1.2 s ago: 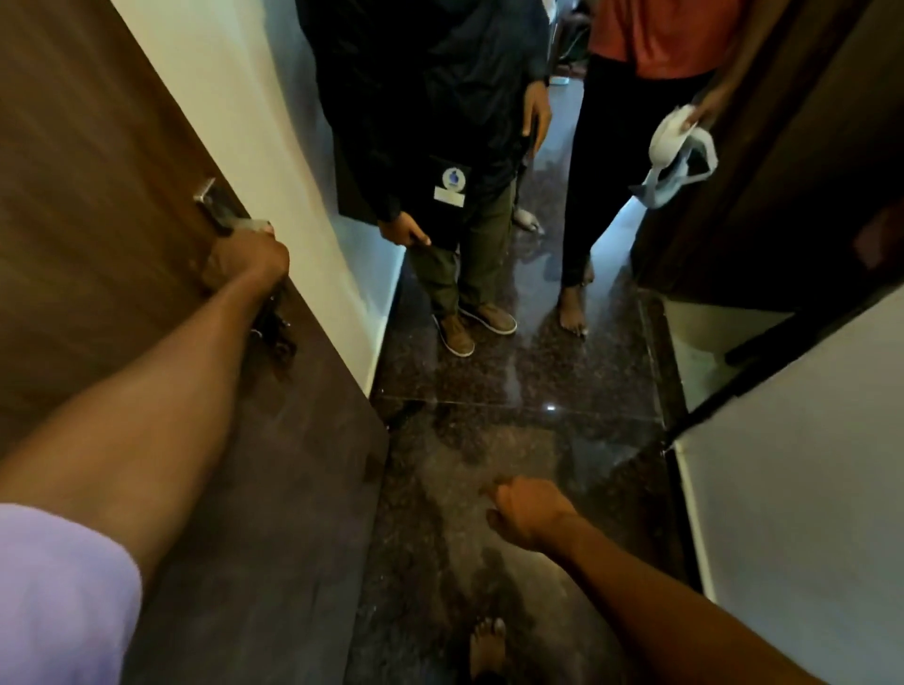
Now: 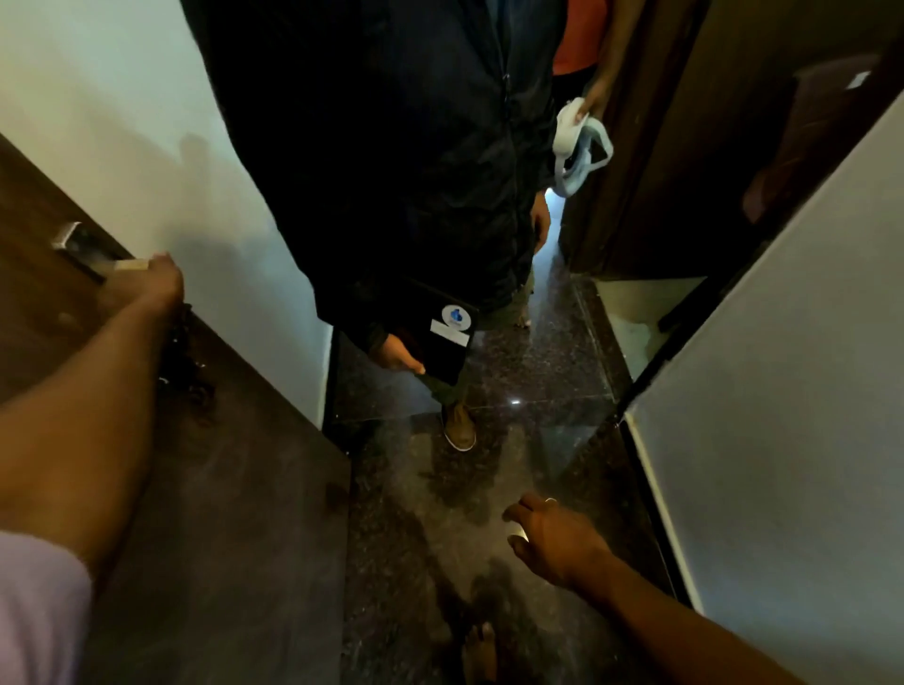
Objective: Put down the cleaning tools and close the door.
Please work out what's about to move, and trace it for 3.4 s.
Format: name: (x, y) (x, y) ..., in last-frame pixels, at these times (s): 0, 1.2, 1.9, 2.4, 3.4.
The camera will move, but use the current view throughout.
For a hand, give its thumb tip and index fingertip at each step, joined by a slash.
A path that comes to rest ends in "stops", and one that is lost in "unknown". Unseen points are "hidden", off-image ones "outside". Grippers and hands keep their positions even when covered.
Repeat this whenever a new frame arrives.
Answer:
brown wooden door with metal handle: (155, 466) (473, 422) outside hidden hidden
left hand: (163, 248)/(145, 278) (782, 512)/(710, 528) outside unknown
right hand: (509, 535)/(504, 510) outside outside outside unknown

